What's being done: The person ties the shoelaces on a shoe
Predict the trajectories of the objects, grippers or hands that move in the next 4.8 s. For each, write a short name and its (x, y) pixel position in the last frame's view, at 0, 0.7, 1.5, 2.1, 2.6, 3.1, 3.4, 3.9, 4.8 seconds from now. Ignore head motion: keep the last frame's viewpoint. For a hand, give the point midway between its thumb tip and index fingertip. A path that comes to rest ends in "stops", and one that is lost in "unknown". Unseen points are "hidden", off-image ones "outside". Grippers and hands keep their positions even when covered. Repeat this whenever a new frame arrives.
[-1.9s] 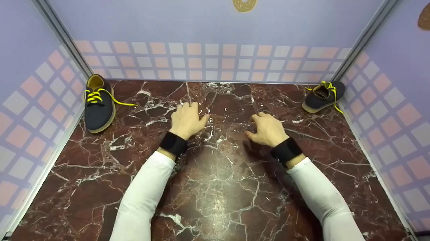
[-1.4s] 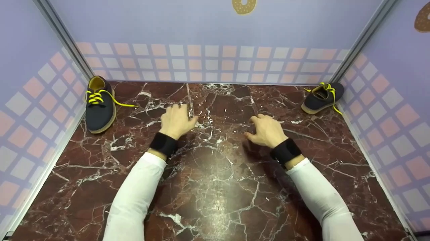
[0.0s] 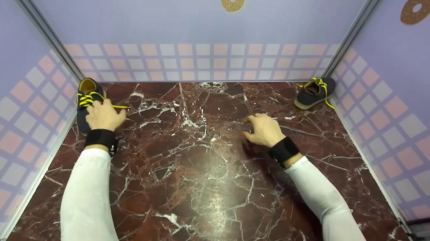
dark shoe with yellow laces: (89, 102) (89, 102) (92, 102) (92, 102) (92, 103) (94, 101) (94, 100) (98, 96) (127, 84)
left hand: (114, 105) (100, 111) (96, 111) (93, 110) (94, 112) (96, 108) (97, 106) (98, 102) (123, 95)

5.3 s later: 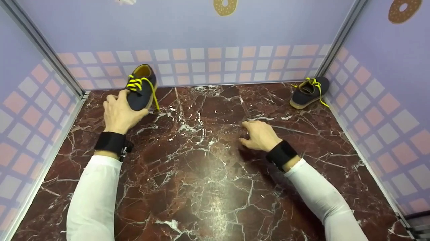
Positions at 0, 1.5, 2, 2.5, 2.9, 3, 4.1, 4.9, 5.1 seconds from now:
dark shoe with yellow laces: (141, 88) (201, 116) (212, 126) (220, 131) (222, 133) (222, 133) (224, 138) (220, 148) (220, 149)
left hand: (136, 99) (187, 122) (197, 131) (203, 136) (203, 136) (203, 136) (202, 139) (205, 129) (209, 129)
right hand: (239, 131) (234, 125) (235, 119) (234, 121) (235, 125) (235, 126) (234, 134) (225, 156) (225, 159)

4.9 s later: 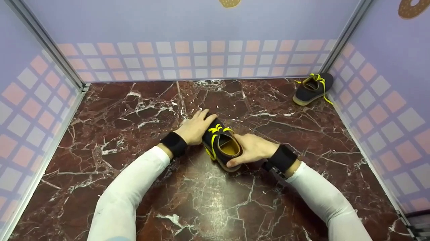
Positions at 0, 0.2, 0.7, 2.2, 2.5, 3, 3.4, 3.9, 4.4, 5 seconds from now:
dark shoe with yellow laces: (222, 143) (221, 144) (219, 145) (219, 144) (219, 145) (219, 148) (216, 150) (221, 151) stops
left hand: (207, 124) (211, 124) (214, 122) (210, 129) (210, 120) (212, 114) (214, 116) (220, 118) (225, 121) (228, 129)
right hand: (227, 152) (227, 155) (227, 154) (229, 127) (232, 116) (224, 112) (226, 109) (223, 112) (222, 113) (217, 116)

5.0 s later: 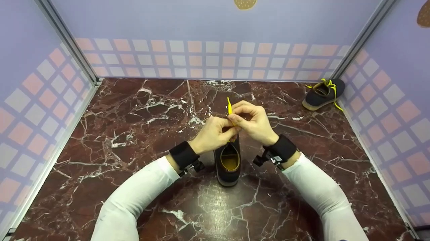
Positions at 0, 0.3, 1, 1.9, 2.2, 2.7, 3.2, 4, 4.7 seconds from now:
left hand: (237, 129) (234, 128) (229, 122) (228, 121) (228, 121) (228, 122) (222, 114) (217, 106) (210, 108)
right hand: (227, 115) (228, 115) (236, 127) (228, 134) (229, 131) (226, 130) (229, 114) (232, 105) (250, 106)

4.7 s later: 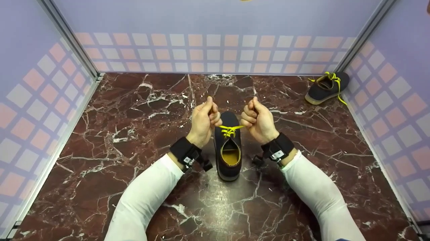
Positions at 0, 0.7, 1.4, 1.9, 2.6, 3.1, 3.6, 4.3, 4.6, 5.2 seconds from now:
left hand: (210, 102) (207, 118) (221, 140) (218, 140) (223, 140) (227, 133) stops
right hand: (251, 100) (247, 121) (238, 137) (239, 136) (240, 138) (239, 140) (239, 140) (243, 131) (247, 125) (239, 97)

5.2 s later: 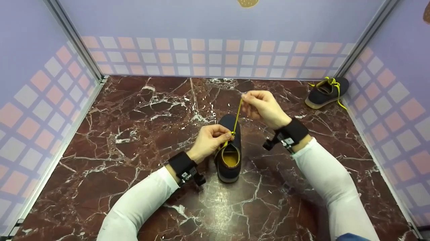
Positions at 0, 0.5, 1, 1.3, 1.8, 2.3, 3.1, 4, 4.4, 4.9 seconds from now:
left hand: (229, 133) (231, 132) (230, 132) (229, 132) (227, 132) (228, 132) (221, 132) (220, 135) (228, 135) (234, 136)
right hand: (239, 99) (213, 103) (205, 112) (223, 122) (227, 132) stops

